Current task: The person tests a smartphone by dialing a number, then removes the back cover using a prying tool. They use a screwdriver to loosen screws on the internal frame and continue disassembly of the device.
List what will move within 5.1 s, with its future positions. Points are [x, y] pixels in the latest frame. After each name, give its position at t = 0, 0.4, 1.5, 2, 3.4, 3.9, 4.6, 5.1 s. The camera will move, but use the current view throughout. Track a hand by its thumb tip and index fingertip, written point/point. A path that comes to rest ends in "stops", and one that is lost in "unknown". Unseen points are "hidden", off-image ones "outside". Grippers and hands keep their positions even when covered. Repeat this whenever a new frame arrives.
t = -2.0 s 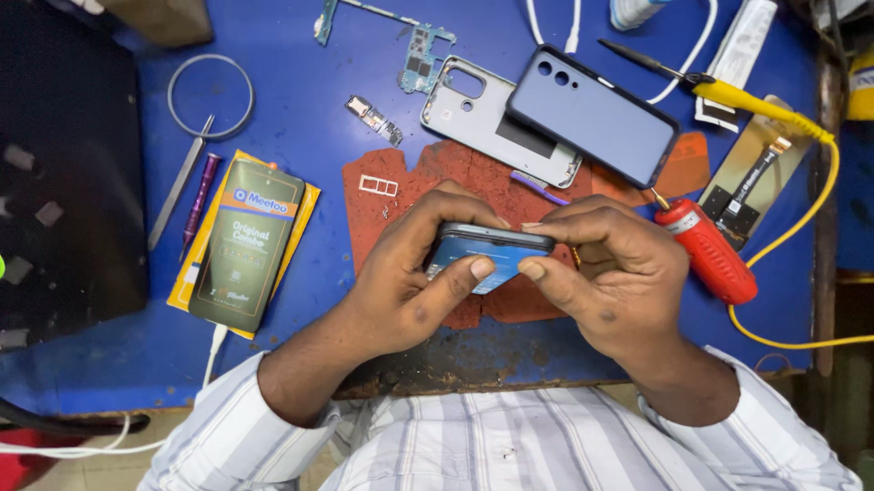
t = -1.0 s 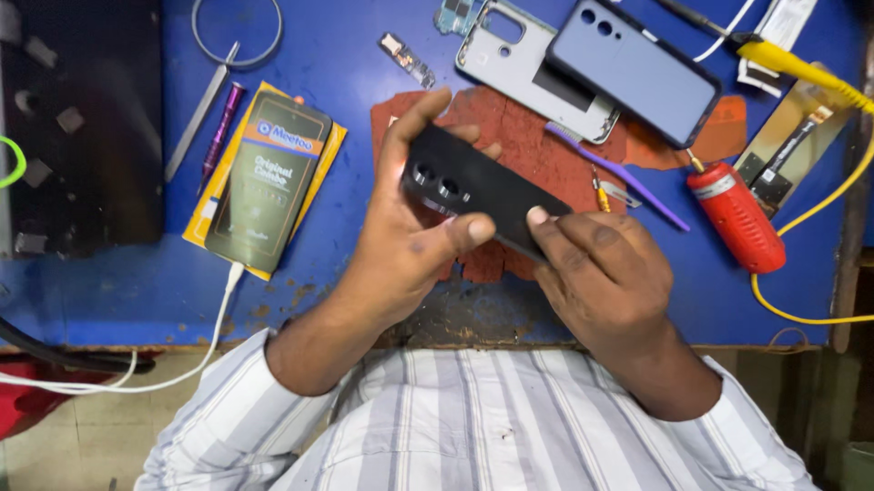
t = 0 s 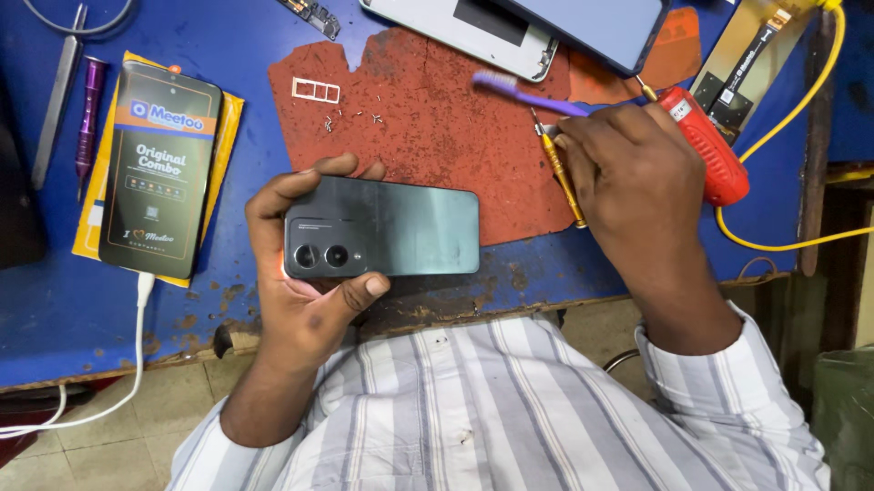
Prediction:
dark smartphone: [382, 229] [377, 234] [372, 222] [371, 220] [363, 210] [364, 209] [396, 215] [400, 272]
dark teal phone back cover: [382, 229] [377, 234] [372, 222] [371, 220] [368, 211] [368, 210] [399, 215] [400, 272]
purple toothbrush: [560, 105] [561, 97] [621, 96] stops
small metal scalpel blade: hidden hidden hidden [536, 194] [439, 169] [436, 165] [480, 198] [466, 218]
left hand: [384, 282]/[313, 190] [378, 279]/[309, 189] [367, 272]/[295, 156] [362, 268]/[300, 153] [388, 266]/[366, 165] [386, 264]/[364, 162] [424, 262]/[382, 174] [407, 266]/[426, 180]
right hand: [566, 140]/[574, 134] [571, 146]/[566, 122] [689, 151]/[669, 114] [562, 187]/[559, 169] [483, 186]/[471, 171] [487, 179]/[476, 166] [503, 207]/[507, 194] [496, 219]/[496, 205]

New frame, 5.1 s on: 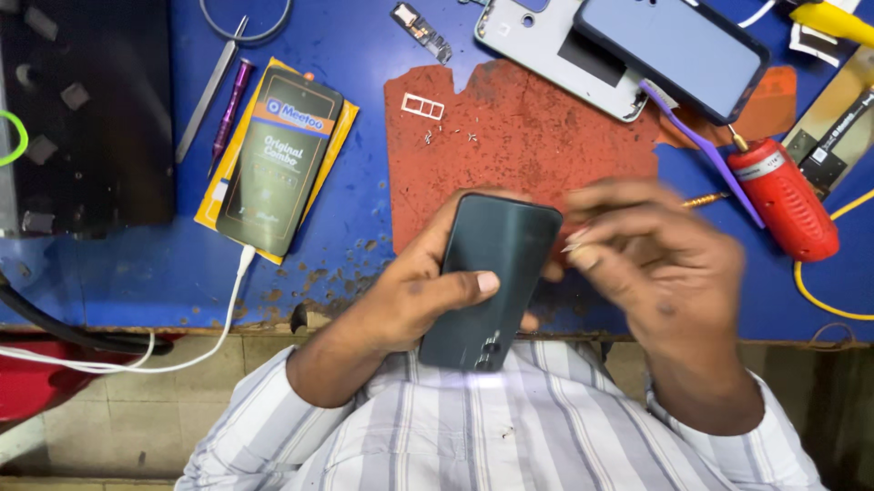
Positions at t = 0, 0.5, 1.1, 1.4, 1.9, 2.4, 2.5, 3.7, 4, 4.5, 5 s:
dark smartphone: [489, 282] [485, 311] [484, 318] [483, 329] [491, 335] [482, 323] [482, 323] [481, 342] [493, 352] [493, 329] [537, 294]
dark teal phone back cover: [489, 282] [485, 311] [484, 318] [483, 329] [491, 335] [482, 323] [482, 323] [481, 345] [493, 355] hidden hidden
small metal scalpel blade: [569, 243] [516, 240] [508, 246] [512, 259] [523, 265] [534, 259] [529, 262] hidden hidden hidden hidden
left hand: [500, 278]/[521, 204] [467, 245]/[536, 300] [479, 256]/[534, 308] [483, 268]/[539, 318] [484, 267]/[555, 321] [476, 262]/[542, 306] [478, 264]/[541, 307] [489, 281]/[520, 335] [504, 295]/[539, 340] [551, 338]/[549, 330] [557, 325]/[576, 283]
right hand: [581, 247]/[584, 235] [536, 249]/[537, 230] [529, 252]/[527, 235] [539, 264]/[530, 247] [554, 266]/[546, 243] [558, 264]/[565, 245] [552, 265]/[559, 247] [533, 278]/[531, 261] [554, 294]/[548, 275] [623, 294]/[574, 287] [625, 278]/[623, 282]

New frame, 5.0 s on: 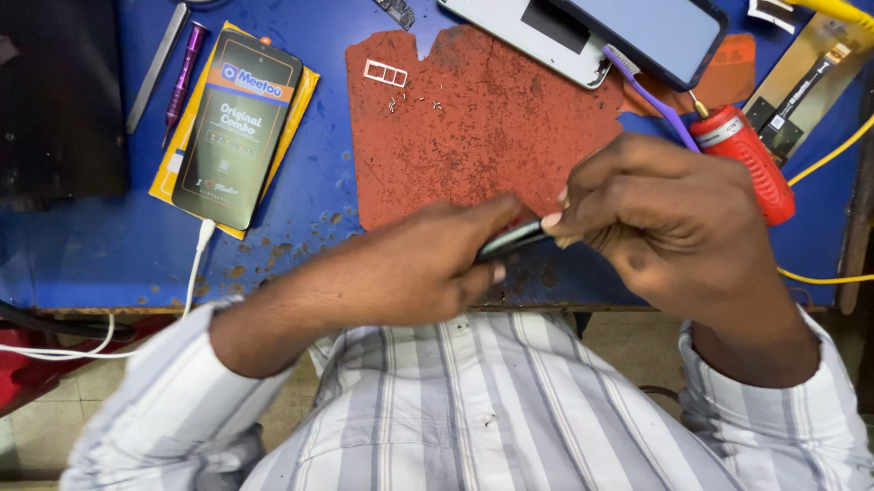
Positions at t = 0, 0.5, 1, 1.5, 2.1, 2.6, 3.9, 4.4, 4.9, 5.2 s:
dark smartphone: [492, 247] [450, 182] [449, 184] [449, 177] [450, 167] [447, 163] [441, 165] [445, 170] [438, 157] [437, 156]
dark teal phone back cover: hidden hidden [378, 180] [380, 171] [379, 163] [451, 179] [427, 195] [413, 212] [427, 186] [379, 182]
left hand: [511, 276]/[530, 236] [500, 206]/[508, 180] [512, 218]/[529, 189] [516, 204]/[514, 191] [504, 199]/[506, 179] [416, 182]/[399, 137] [384, 168]/[377, 134] [380, 177]/[381, 131] [371, 181]/[376, 127] [370, 177]/[372, 119]
right hand: [574, 224]/[570, 225] [563, 199]/[574, 197] [573, 193]/[577, 194] [574, 197]/[577, 205] [518, 232]/[546, 189] [479, 208]/[504, 185] [452, 221]/[464, 205] [434, 246]/[439, 240] [453, 204]/[453, 170] [399, 206]/[413, 188]

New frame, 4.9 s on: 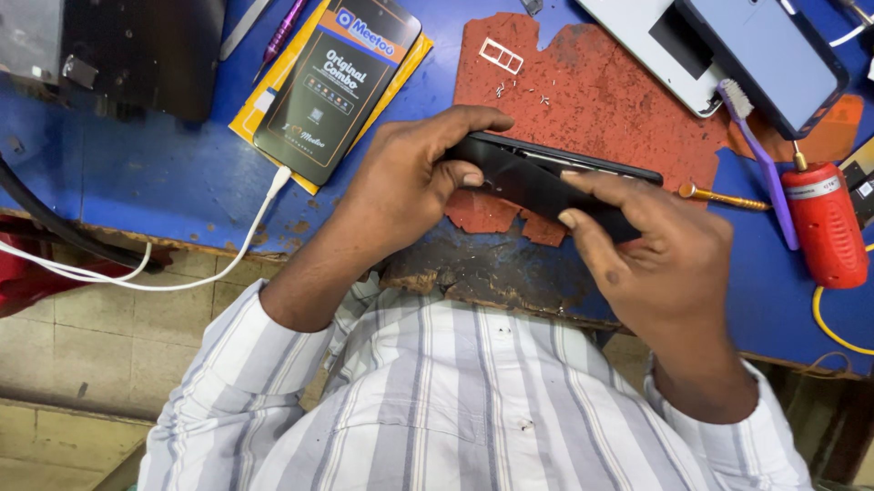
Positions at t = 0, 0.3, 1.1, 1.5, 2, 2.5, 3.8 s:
dark smartphone: [554, 164] [556, 163] [530, 153] [536, 156] [530, 139] [516, 139] [503, 135]
dark teal phone back cover: [541, 191] [501, 177] [523, 170] [537, 177] [523, 177] [499, 200] [488, 232]
left hand: [475, 172]/[502, 120] [475, 168]/[502, 111] [492, 158]/[513, 93] [438, 124]/[545, 101] [485, 99]/[544, 105] [462, 80]/[521, 78] [432, 112]/[482, 63]
right hand: [565, 214]/[574, 180] [513, 205]/[539, 191] [542, 187]/[567, 177] [555, 175]/[584, 151] [532, 183]/[570, 172] [512, 212]/[543, 210] [522, 262]/[536, 244]

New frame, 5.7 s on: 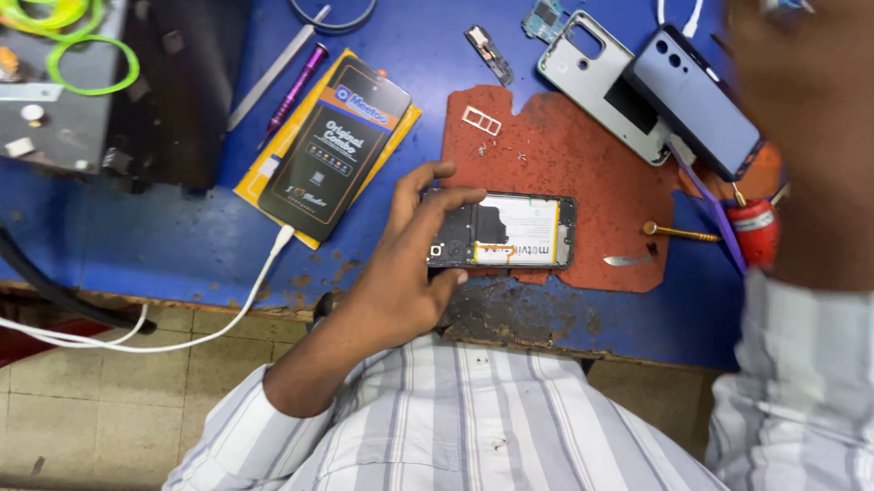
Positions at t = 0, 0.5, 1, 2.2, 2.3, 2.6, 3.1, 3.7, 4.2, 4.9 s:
small metal scalpel blade: [628, 261] [628, 261] [628, 261] hidden hidden hidden [672, 220] [653, 208] stops
red electric rotary tool: [755, 232] [822, 240] outside [743, 242] [766, 240] [780, 297] outside [745, 272] [720, 250] [714, 262]
left hand: [461, 277]/[478, 194] [469, 274]/[487, 188] [468, 283]/[490, 194] [503, 270]/[518, 191] [537, 276]/[548, 201] [674, 285]/[688, 242] [668, 229]/[705, 201] [525, 273]/[551, 185] [516, 273]/[540, 180] [516, 274]/[540, 181]
right hand: [774, 41]/[787, 28] [745, 275]/[798, 236] [863, 326]/outside [687, 281]/[743, 257] [706, 286]/[747, 252] [697, 301]/[708, 254] [793, 314]/[826, 290] [658, 292]/[699, 265] [658, 292]/[697, 267] [661, 305]/[695, 282]

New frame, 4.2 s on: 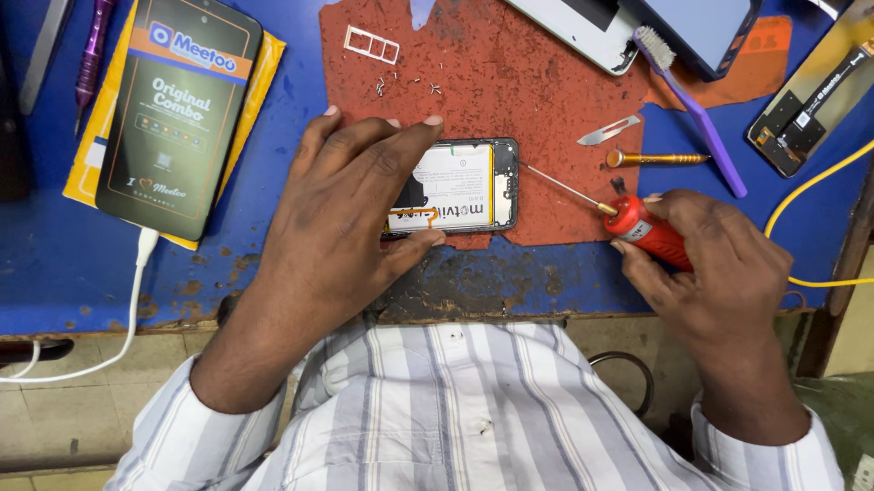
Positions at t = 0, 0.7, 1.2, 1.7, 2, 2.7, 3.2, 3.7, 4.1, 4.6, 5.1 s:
red electric rotary tool: [653, 235] [653, 249] [654, 265] [641, 256] [633, 251] [612, 249] [604, 251] [594, 249] [585, 251] [574, 251] [561, 248]
left hand: [434, 243]/[433, 121] [437, 244]/[436, 122] [437, 242]/[437, 124] [435, 246]/[435, 125] [436, 244]/[435, 124] [434, 238]/[431, 124] [437, 240]/[431, 129] [431, 242]/[430, 129] [432, 240]/[431, 124] [437, 242]/[434, 117] [442, 244]/[421, 108]
right hand: [619, 238]/[663, 206] [624, 252]/[663, 223] [627, 269]/[663, 240] [612, 265]/[644, 233] [606, 262]/[637, 229] [582, 257]/[614, 229] [578, 257]/[606, 229] [569, 260]/[595, 230] [561, 259]/[585, 227] [549, 258]/[574, 227] [537, 256]/[561, 226]

